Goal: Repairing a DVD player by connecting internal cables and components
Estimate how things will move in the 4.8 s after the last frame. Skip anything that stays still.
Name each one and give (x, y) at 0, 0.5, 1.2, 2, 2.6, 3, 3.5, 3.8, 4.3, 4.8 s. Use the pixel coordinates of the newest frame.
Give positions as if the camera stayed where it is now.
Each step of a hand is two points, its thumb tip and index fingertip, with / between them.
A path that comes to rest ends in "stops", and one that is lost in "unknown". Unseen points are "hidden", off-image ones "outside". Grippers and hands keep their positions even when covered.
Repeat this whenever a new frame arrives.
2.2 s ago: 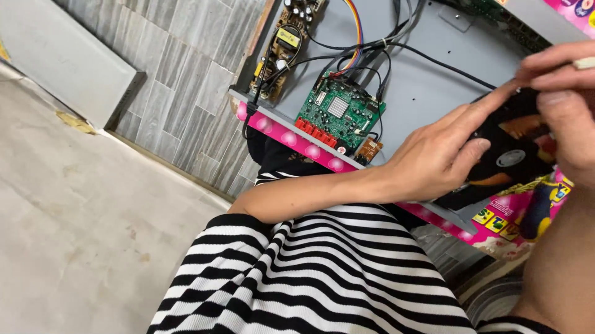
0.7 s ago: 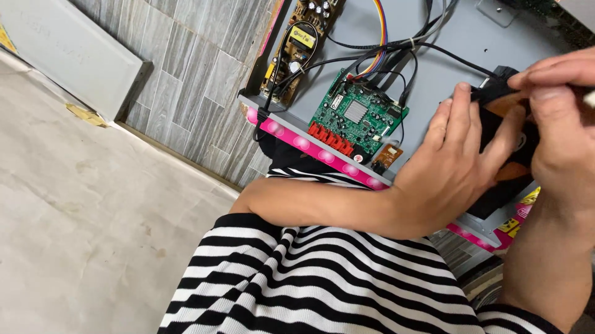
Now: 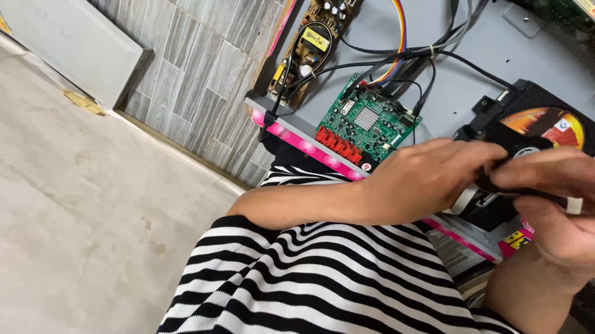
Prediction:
black cable with white connector: (530, 193) (485, 170) (454, 110) (473, 77) (450, 66) (440, 63) (444, 63) (450, 67) (452, 63) (433, 34)
white flat ribbon cable: (465, 199) (465, 199) (488, 183) (506, 229) (435, 177) (482, 157) (475, 143) (489, 134) (455, 120) (439, 112)
left hand: (474, 177)/(498, 155) (471, 178)/(479, 162) (405, 85)/(395, 76) (406, 72)/(406, 66) (385, 62)/(383, 53) (380, 57)/(376, 50) (380, 59)/(376, 52) (386, 58)/(382, 51) (385, 59)/(383, 50) (373, 47)/(372, 38)
right hand: (515, 208)/(516, 180) (488, 163)/(495, 138) (437, 190)/(444, 141) (464, 206)/(456, 193) (426, 192)/(424, 203) (476, 183)/(470, 156) (448, 158)/(442, 153) (441, 141)/(443, 126) (441, 151)/(436, 133) (432, 155)/(440, 131)

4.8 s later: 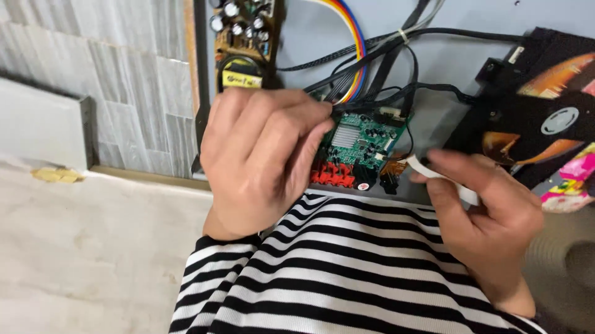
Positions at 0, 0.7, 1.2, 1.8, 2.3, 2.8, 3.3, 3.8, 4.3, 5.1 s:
black cable with white connector: (409, 88) (407, 72) (404, 71) (417, 72) (428, 80) (425, 90) (414, 93) (421, 88) (432, 78) (419, 87)
white flat ribbon cable: (437, 176) (431, 184) (443, 181) (429, 177) (425, 177) (403, 164) (495, 173) (452, 193) (443, 193) (419, 175)
left hand: (330, 115)/(327, 109) (328, 108)/(325, 103) (328, 109)/(324, 103) (331, 107)/(328, 105) (338, 107)/(335, 108) (342, 115)/(338, 112) (340, 115)/(337, 116) (341, 114)/(336, 113) (347, 111)/(333, 116) (333, 110)/(324, 106)
right hand: (433, 181)/(438, 156) (408, 164)/(416, 164) (416, 158)/(422, 161) (407, 155)/(410, 156) (404, 162)/(412, 158) (382, 153)/(389, 152) (369, 141)/(369, 144) (417, 168)/(428, 166) (437, 187)/(455, 189) (438, 186)/(442, 180)

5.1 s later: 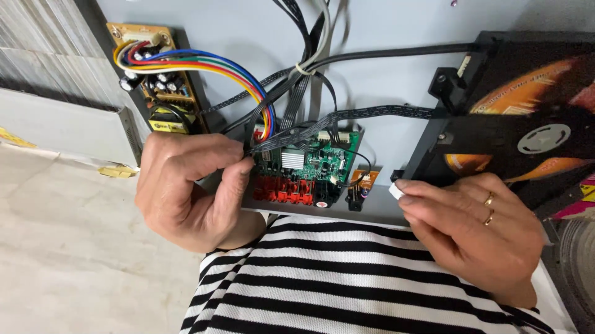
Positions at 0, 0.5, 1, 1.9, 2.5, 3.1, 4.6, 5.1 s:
black disc drive with orange disc: (530, 135) (530, 135) (530, 135) (530, 135) (530, 135) (530, 135) (501, 172) (501, 169)
black cable with white connector: (349, 114) (355, 119) (380, 151) (350, 255) (391, 250) (373, 230) (348, 214) (342, 224)
white flat ribbon cable: (398, 190) (402, 208) (418, 199) (374, 266) (387, 253) (419, 258) stops
left hand: (253, 154)/(235, 156) (254, 160)/(237, 167) (269, 194)/(257, 197) (365, 272)/(358, 264) (380, 250)/(392, 247) (264, 236)/(266, 236) (384, 273)/(394, 269) (378, 279)/(389, 278)
right hand: (411, 206)/(411, 202) (417, 218)/(414, 215) (429, 234)/(433, 240) (365, 297)/(369, 293) (398, 270)/(400, 265) (536, 270)/(537, 267) (577, 78)/(585, 91) (574, 84)/(584, 88)

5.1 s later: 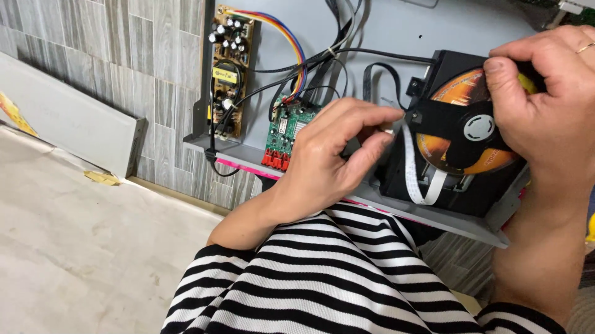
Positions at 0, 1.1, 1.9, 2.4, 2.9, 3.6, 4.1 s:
black disc drive with orange disc: (467, 135) (465, 146) (469, 154) (467, 149) (466, 150) (467, 148) (474, 155)
black cable with white connector: (374, 69) (370, 93) (392, 134) (357, 117) (353, 129) (345, 117) (345, 111)
left hand: (387, 138)/(397, 115) (383, 170)/(387, 162) (383, 161)/(386, 152) (323, 150)/(325, 127) (309, 160)/(308, 143) (274, 143)/(287, 126) (274, 139)/(283, 123)
right hand: (498, 60)/(503, 58) (506, 47)/(513, 51) (497, 57)/(503, 58) (498, 51)/(504, 60) (495, 56)/(499, 60) (500, 56)/(501, 63) (503, 67)/(510, 69)

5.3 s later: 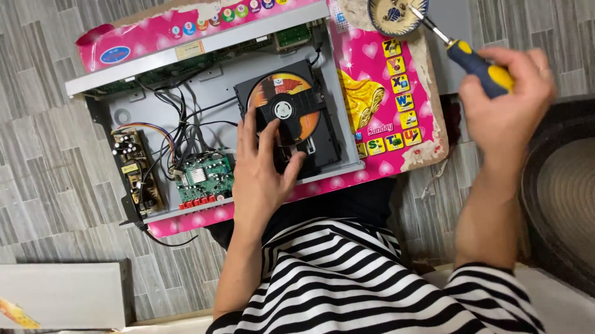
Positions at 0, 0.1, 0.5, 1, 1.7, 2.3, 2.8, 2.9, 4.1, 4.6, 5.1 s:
black disc drive with orange disc: (288, 116) (289, 116) (287, 116) (285, 112) (277, 125) (277, 125) (277, 125) (277, 125) (293, 114) (305, 103) (305, 89)
blue and yellow screwdriver: (470, 60) (471, 53) (460, 38) (475, 44) (434, 178) (418, 206) (401, 213) (404, 215) (418, 132) (416, 127) (423, 125)
left hand: (300, 153)/(276, 122) (299, 155)/(278, 123) (295, 153)/(278, 125) (294, 152)/(279, 134) (318, 172)/(338, 154) (323, 219)/(317, 210) (322, 220)/(316, 215) (322, 219)/(318, 216) (286, 139)/(261, 79) (277, 125)/(289, 56) (274, 114)/(294, 48)
right hand: (475, 79)/(482, 57) (478, 68)/(484, 46) (471, 49)/(479, 30) (490, 62)/(494, 41) (451, 196)/(455, 164) (437, 226)/(438, 195) (421, 231)/(422, 209) (424, 232)/(424, 204) (439, 148)/(437, 132) (439, 139)/(433, 128) (445, 137)/(441, 127)

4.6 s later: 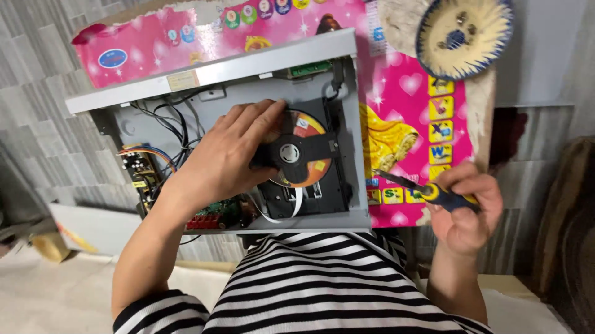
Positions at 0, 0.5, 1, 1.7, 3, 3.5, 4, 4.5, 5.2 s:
black disc drive with orange disc: (297, 158) (299, 141) (300, 136) (300, 140) (287, 158) (278, 182) stops
blue and yellow screwdriver: (435, 194) (447, 194) (445, 197) (436, 191) (399, 187) (380, 199) (375, 195) (368, 202) (356, 208)
left hand: (269, 171)/(282, 100) (266, 159)/(289, 87) (265, 152)/(282, 83) (266, 158)/(286, 86) (259, 172)/(264, 92) (254, 192)/(254, 118) stops
right hand: (463, 210)/(460, 189) (472, 211)/(473, 189) (467, 212)/(471, 194) (461, 206)/(464, 188) (416, 200)/(417, 179) (395, 209)/(396, 191) (396, 206)/(398, 190) (391, 211)/(392, 195) (375, 218)/(376, 200)

